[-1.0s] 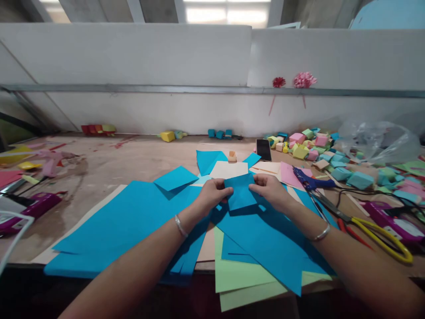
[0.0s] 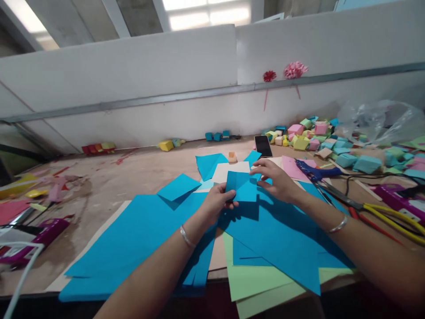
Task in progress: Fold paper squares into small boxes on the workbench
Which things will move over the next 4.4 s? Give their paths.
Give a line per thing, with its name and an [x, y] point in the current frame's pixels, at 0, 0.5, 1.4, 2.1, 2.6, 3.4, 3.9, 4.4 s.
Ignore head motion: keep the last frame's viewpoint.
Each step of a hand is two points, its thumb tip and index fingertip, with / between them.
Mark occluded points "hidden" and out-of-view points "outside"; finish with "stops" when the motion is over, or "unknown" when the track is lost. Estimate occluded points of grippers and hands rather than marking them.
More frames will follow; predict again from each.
small blue paper square: [242, 187] [243, 182] [241, 185] [243, 190] [247, 183] [241, 196] [230, 186] [236, 187]
left hand: [239, 192]/[239, 190] [239, 182]/[245, 190] [246, 193]/[245, 195] [249, 201]/[245, 198] [238, 188]/[234, 191] [244, 192]/[248, 192] unknown
right hand: [261, 183]/[250, 176] [252, 181]/[254, 186] [253, 185]/[250, 181] [254, 192]/[250, 190] [255, 188]/[258, 180] [253, 188]/[250, 188] [246, 201]/[236, 203] [251, 188]/[250, 192]

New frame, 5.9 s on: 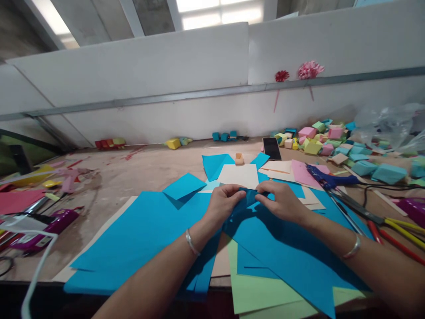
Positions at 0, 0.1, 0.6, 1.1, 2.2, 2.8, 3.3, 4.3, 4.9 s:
left hand: [248, 194]/[248, 191] [249, 193]/[248, 192] [247, 191]/[247, 190] [248, 190]/[247, 190] [243, 186]/[240, 187] [235, 182]/[235, 185] [237, 182]/[235, 185] [238, 183]/[236, 185] [250, 198]/[246, 175]
right hand: [257, 196]/[260, 200] [257, 195]/[261, 200] [256, 197]/[256, 189] [253, 197]/[257, 198] [255, 191]/[263, 195] [254, 194]/[259, 200] [255, 192]/[259, 197] [259, 191]/[261, 201] [255, 194]/[252, 198]

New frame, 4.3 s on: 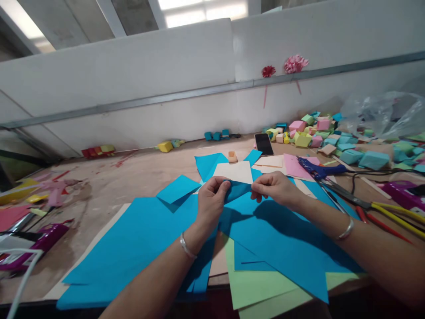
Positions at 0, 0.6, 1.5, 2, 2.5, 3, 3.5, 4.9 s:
small blue paper square: [238, 190] [244, 197] [257, 185] [257, 187] [249, 200] [252, 197] [252, 208] [261, 211]
left hand: [230, 182]/[229, 184] [243, 196]/[238, 173] [250, 199]/[247, 199] [249, 197]/[248, 203] [256, 201]/[254, 212] [252, 205]/[252, 217] [249, 206]/[249, 208] [251, 214]/[271, 212]
right hand: [251, 188]/[254, 198] [247, 192]/[245, 195] [266, 174]/[262, 178] [262, 172]/[262, 177] [250, 191]/[250, 196] [255, 184]/[256, 189] [252, 195]/[254, 201] [256, 197]/[253, 200]

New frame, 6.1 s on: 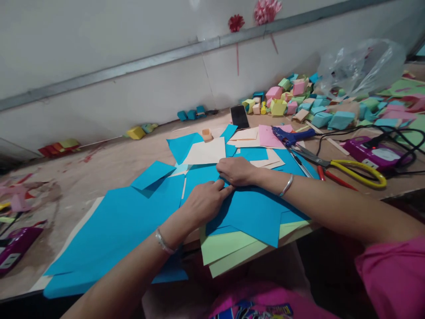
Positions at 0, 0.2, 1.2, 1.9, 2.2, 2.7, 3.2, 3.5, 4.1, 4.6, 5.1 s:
small blue paper square: [228, 184] [227, 186] [215, 185] [213, 181] [211, 179] [207, 175] [204, 168] [208, 160] [208, 168] [211, 168] [214, 175]
left hand: [222, 195]/[233, 188] [222, 197]/[233, 187] [197, 206]/[204, 202] [209, 172]/[223, 181] [206, 173]/[217, 180] [202, 174]/[209, 165] [199, 175]/[203, 157] [183, 154]/[201, 156] [204, 169]/[202, 171] [203, 170]/[205, 167] [196, 168]/[208, 167]
right hand: [221, 173]/[222, 174] [220, 174]/[221, 174] [220, 175]/[222, 175] [218, 164]/[221, 169] [216, 164]/[218, 169] [222, 171]/[217, 179] [219, 166]/[213, 171] [217, 164]/[219, 163] [213, 168]/[215, 165] [214, 169]/[220, 165] [219, 165]/[218, 167]

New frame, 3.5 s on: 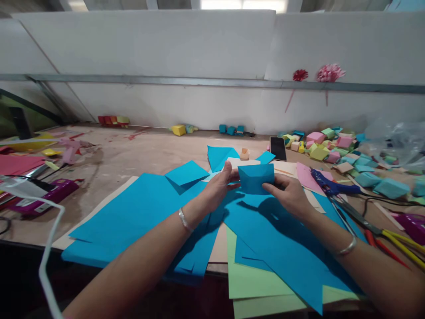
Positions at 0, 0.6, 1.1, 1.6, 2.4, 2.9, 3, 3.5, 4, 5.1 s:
small blue paper square: [256, 179] [255, 186] [257, 188] [258, 196] [252, 194] [250, 190] [251, 192] [253, 195] [250, 203] [254, 203]
left hand: [240, 166]/[248, 172] [252, 187]/[248, 187] [250, 186]/[250, 184] [244, 182]/[252, 185] [253, 192]/[245, 200] [251, 190]/[248, 193] [252, 189]/[251, 194] [246, 190]/[247, 189] [245, 197]/[248, 196] [240, 202]/[256, 212]
right hand: [263, 185]/[262, 185] [261, 188]/[258, 185] [261, 189]/[265, 187] [266, 187]/[264, 188] [261, 189]/[259, 183] [267, 186]/[262, 182] [267, 187]/[263, 187] [264, 193]/[265, 197] [263, 196]/[262, 200] [262, 198]/[263, 201]

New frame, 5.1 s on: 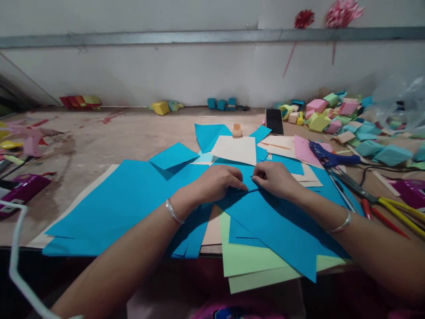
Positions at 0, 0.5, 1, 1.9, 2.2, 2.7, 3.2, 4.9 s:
small blue paper square: [247, 183] [247, 184] [246, 184] [247, 185] [246, 185] [241, 187] [243, 187] [237, 167]
left hand: [232, 184]/[249, 192] [233, 193]/[242, 201] [232, 194]/[241, 203] [226, 188]/[233, 199] [218, 178]/[235, 188] [231, 172]/[236, 166] [234, 172]/[238, 169] [233, 174]/[236, 162]
right hand: [256, 177]/[257, 180] [255, 176]/[257, 179] [255, 190]/[257, 174] [259, 187]/[260, 183] [259, 187]/[253, 177] [256, 182]/[253, 186] [255, 182]/[253, 185] [252, 175]/[253, 176]

